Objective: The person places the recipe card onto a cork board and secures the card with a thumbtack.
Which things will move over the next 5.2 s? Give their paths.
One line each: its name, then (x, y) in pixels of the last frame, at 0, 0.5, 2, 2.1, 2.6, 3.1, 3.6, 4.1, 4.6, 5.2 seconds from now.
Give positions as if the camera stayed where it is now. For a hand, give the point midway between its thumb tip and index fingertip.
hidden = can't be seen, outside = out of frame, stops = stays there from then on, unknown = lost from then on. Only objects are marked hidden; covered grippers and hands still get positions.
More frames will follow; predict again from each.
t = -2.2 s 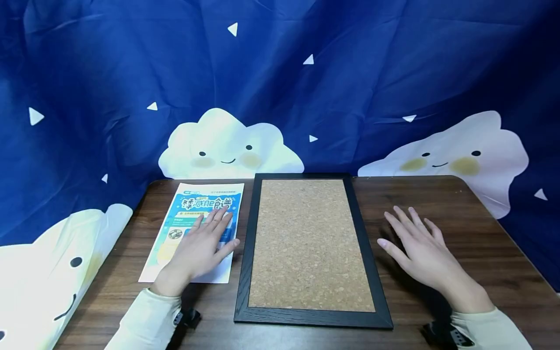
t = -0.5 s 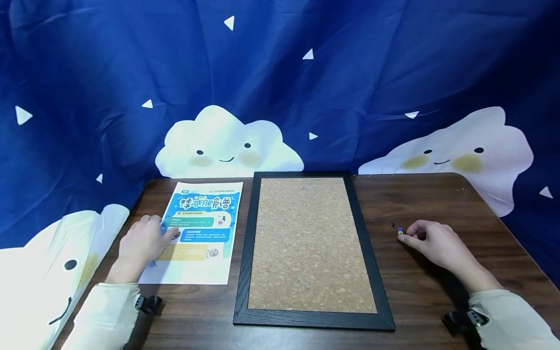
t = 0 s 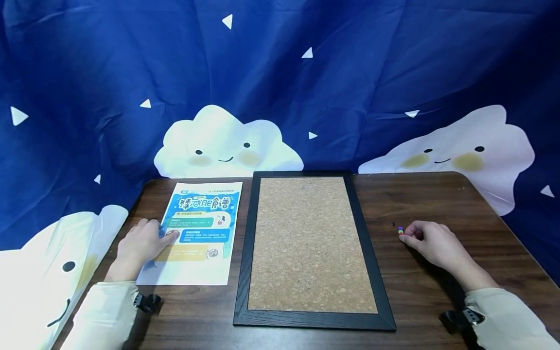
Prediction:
colorful printed recipe card: (195, 230) (195, 230) (200, 232) (200, 233) (199, 231) (194, 228) (194, 225) (212, 227) (226, 230) (238, 234)
left hand: (172, 232) (172, 229) (172, 228) (172, 228) (169, 227) (162, 223) (161, 221) (179, 221) (193, 222) (207, 224)

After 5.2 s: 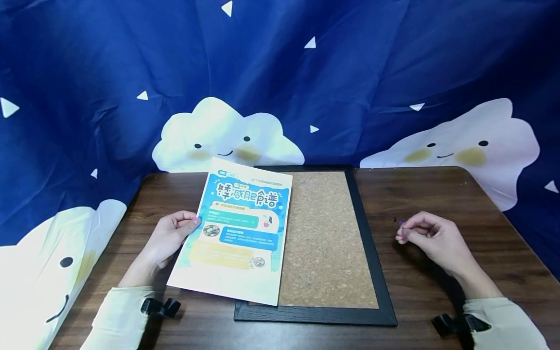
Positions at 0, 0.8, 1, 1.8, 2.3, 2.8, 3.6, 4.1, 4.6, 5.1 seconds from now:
colorful printed recipe card: (238, 229) (254, 229) (259, 228) (273, 231) (283, 233) (290, 233) (300, 232) stops
green thumbtack: (402, 228) (402, 228) (402, 228) (401, 227) (400, 227) (398, 227) (383, 211) (355, 203) (329, 194) (314, 189)
left hand: (206, 220) (222, 220) (227, 221) (241, 224) (250, 226) (258, 228) (267, 230) stops
right hand: (408, 230) (413, 224) (413, 225) (410, 226) (408, 228) (407, 227) (392, 212) (364, 204) (338, 195) (322, 190)

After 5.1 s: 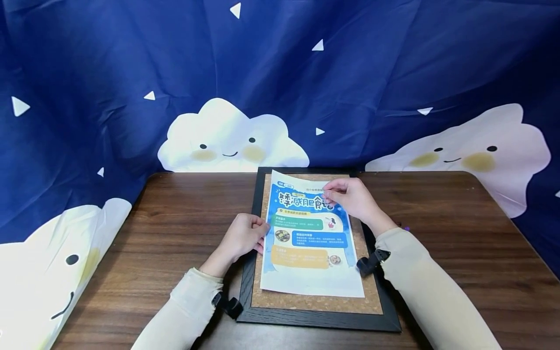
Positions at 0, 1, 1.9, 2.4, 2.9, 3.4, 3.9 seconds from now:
green thumbtack: (323, 191) (310, 184) stops
right hand: (331, 192) (317, 183) stops

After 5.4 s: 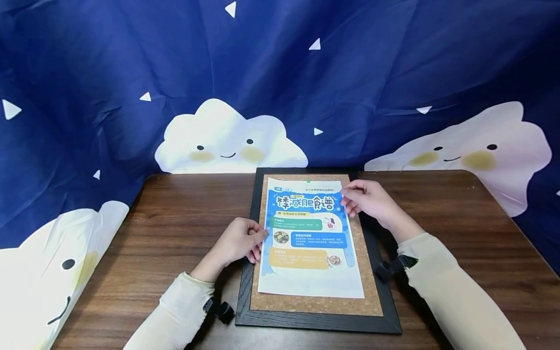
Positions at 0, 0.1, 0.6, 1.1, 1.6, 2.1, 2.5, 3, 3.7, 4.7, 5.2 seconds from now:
red thumbtack: hidden hidden hidden hidden hidden hidden hidden (387, 274) (380, 248) (338, 229) (305, 223)
left hand: (274, 236) (274, 236) (274, 237) (274, 238) (273, 243) (270, 246) (270, 250) stops
right hand: (348, 193) (353, 195) (378, 215) (393, 239) (400, 258) (395, 270) (392, 275) (392, 277) (388, 251) (345, 232) (313, 225)

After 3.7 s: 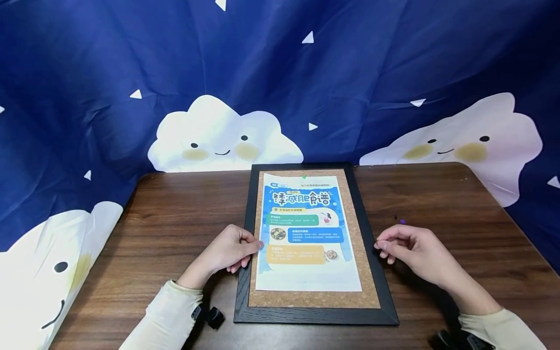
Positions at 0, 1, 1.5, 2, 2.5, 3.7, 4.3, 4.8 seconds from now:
red thumbtack: (376, 242) (334, 225) (302, 219) (277, 223) (269, 219) stops
right hand: (385, 245) (341, 227) (310, 221) (282, 225) (274, 220) stops

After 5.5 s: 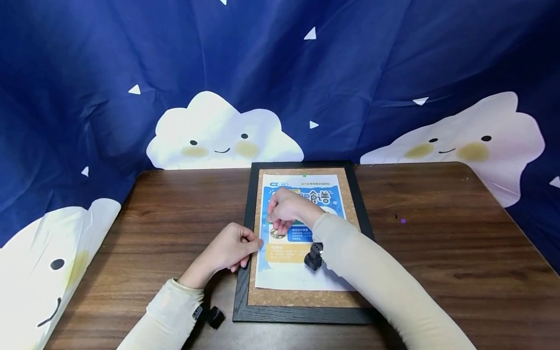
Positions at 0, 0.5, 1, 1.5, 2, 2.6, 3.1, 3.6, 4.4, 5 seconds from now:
purple thumbtack: (403, 221) (403, 221) (403, 221) (403, 222) (402, 221) (384, 220) (374, 220) (363, 219) (347, 220) (341, 218)
right hand: (274, 219) (294, 219) (399, 216) (411, 221) (409, 222) (392, 222) (382, 222) (372, 221) (354, 222) (349, 221)

